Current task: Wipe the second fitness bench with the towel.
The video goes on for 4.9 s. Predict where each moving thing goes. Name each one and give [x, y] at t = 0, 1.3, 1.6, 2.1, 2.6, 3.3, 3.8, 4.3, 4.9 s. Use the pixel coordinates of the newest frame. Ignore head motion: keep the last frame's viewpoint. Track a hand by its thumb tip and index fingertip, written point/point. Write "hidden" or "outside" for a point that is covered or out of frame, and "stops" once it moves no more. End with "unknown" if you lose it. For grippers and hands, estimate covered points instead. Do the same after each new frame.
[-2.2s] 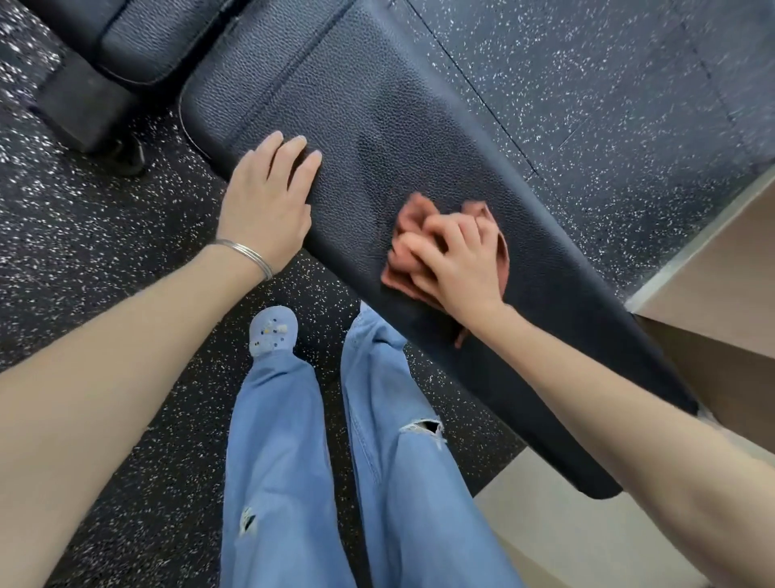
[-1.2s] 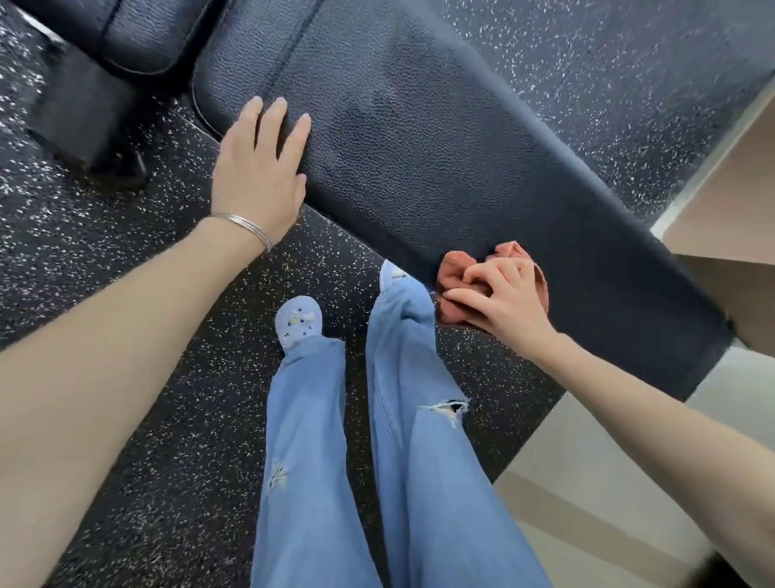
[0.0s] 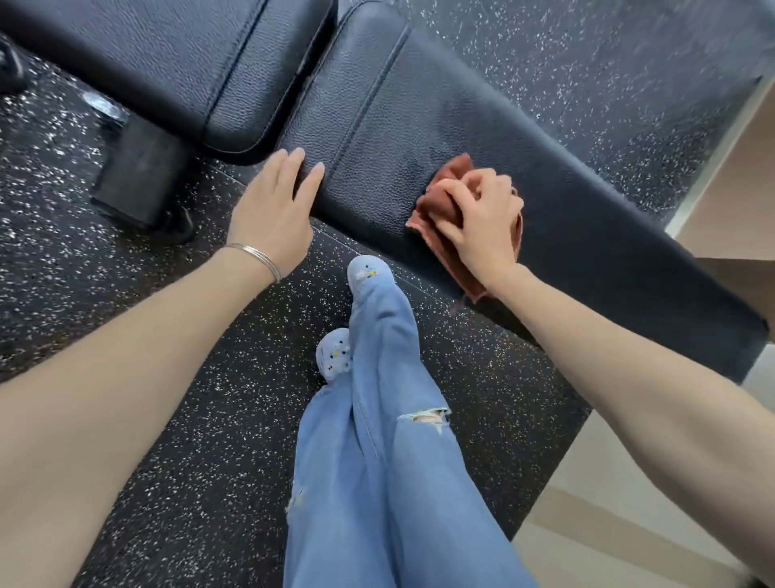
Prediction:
reddish-brown towel: [463, 223] [502, 153] [444, 82] [488, 150] [385, 40] [367, 61] [313, 192] [381, 72] [399, 218]
left hand: [302, 214]/[312, 159] [324, 105]/[320, 47] [325, 106]/[322, 47] [324, 106]/[323, 48] [249, 60]/outside [256, 86]/outside [248, 91]/[252, 2] [238, 101]/[244, 17] [233, 119]/[237, 33]
right hand: [434, 214]/[441, 190] [483, 156]/[485, 126] [424, 50]/[428, 25] [468, 152]/[471, 127] [356, 1]/outside [346, 21]/outside [294, 226]/[290, 195] [370, 39]/[388, 9] [372, 227]/[369, 218]

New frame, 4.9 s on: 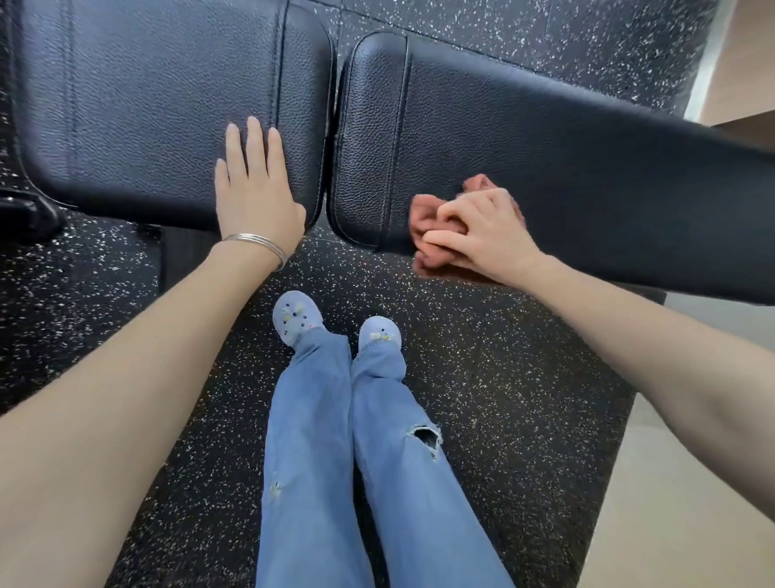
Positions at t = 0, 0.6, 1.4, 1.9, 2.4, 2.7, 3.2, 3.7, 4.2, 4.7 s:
reddish-brown towel: [460, 227] [445, 127] [290, 113] [288, 171] [282, 29] [248, 107] [198, 9] [237, 122] [127, 4] [201, 122]
left hand: [289, 202]/[267, 126] [294, 207]/[269, 132] [171, 185]/[163, 120] [184, 182]/[161, 118] [172, 153]/[105, 75] [170, 155]/[96, 77] [149, 167]/[62, 95] [156, 168]/[62, 94] [141, 171]/[55, 111] [127, 183]/[43, 125]
right hand: [438, 244]/[431, 236] [426, 87]/[443, 60] [242, 89]/[262, 62] [271, 164]/[275, 139] outside [224, 111]/[221, 76] outside [211, 133]/[208, 106] outside [181, 139]/[169, 113]

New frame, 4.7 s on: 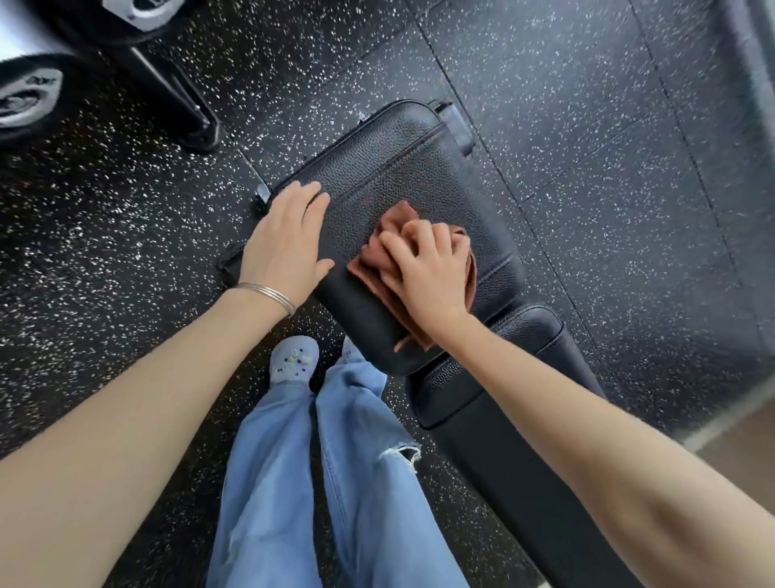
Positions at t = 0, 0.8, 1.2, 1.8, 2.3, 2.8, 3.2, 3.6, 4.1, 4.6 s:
reddish-brown towel: [407, 269] [325, 232] [402, 164] [389, 208] [355, 181] [343, 292] [390, 317] [398, 319] [385, 325] [470, 341]
left hand: [326, 259]/[318, 191] [226, 236]/[216, 169] [239, 224]/[244, 163] [230, 165]/[277, 141] [226, 175]/[255, 141] [321, 188]/[330, 133] [353, 212]/[347, 134] [379, 204]/[405, 156] [390, 204]/[416, 156] [391, 202]/[412, 149]
right hand: [385, 267]/[393, 245] [294, 232]/[302, 205] [385, 132]/[413, 110] [380, 172]/[410, 154] [326, 158]/[350, 127] [318, 305]/[330, 276] [369, 310]/[390, 294] [384, 321]/[405, 294] [366, 319]/[364, 303] [466, 329]/[488, 311]

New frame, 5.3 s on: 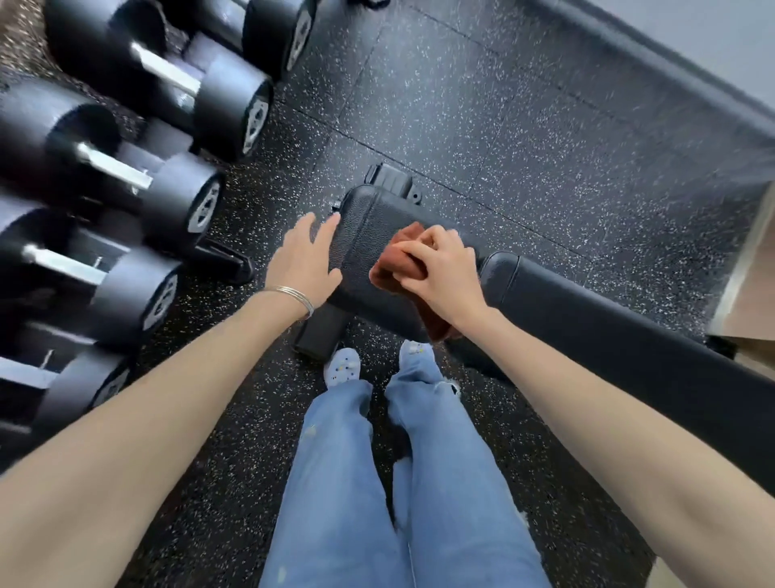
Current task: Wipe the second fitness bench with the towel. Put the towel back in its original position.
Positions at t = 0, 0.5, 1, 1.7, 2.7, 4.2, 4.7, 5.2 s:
reddish-brown towel: [412, 274] [406, 156] [284, 232] outside outside outside hidden hidden
left hand: [337, 266]/[331, 209] [274, 194]/[244, 78] [136, 434]/outside outside outside outside unknown
right hand: [396, 274]/[393, 246] [368, 170]/[339, 102] [217, 281]/[55, 199] outside outside outside unknown

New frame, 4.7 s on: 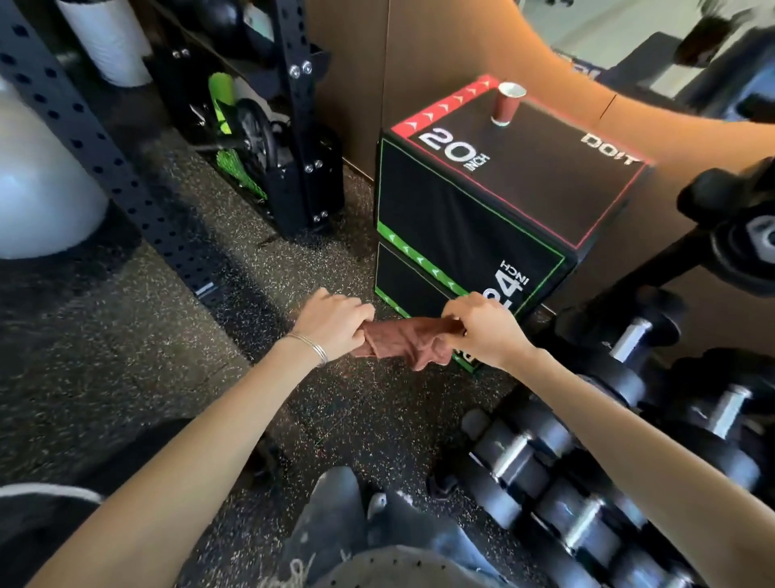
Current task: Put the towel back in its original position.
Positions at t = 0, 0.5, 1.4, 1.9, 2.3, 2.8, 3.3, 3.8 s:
reddish-brown towel: [408, 341] [428, 236] [500, 177] [513, 170] [511, 176] [512, 168] [513, 167] [535, 178]
left hand: [365, 320]/[369, 314] [400, 209]/[407, 210] [495, 136]/[498, 145] [506, 143]/[512, 148] [509, 147]/[510, 154] [491, 180]/[497, 177] [502, 176]/[513, 159] [522, 180]/[542, 165]
right hand: [444, 336]/[448, 323] [459, 231]/[465, 229] [536, 169]/[541, 171] [558, 169]/[552, 173] [540, 183]/[546, 183] [535, 189]/[534, 191] [522, 172]/[528, 163] [536, 184]/[555, 177]

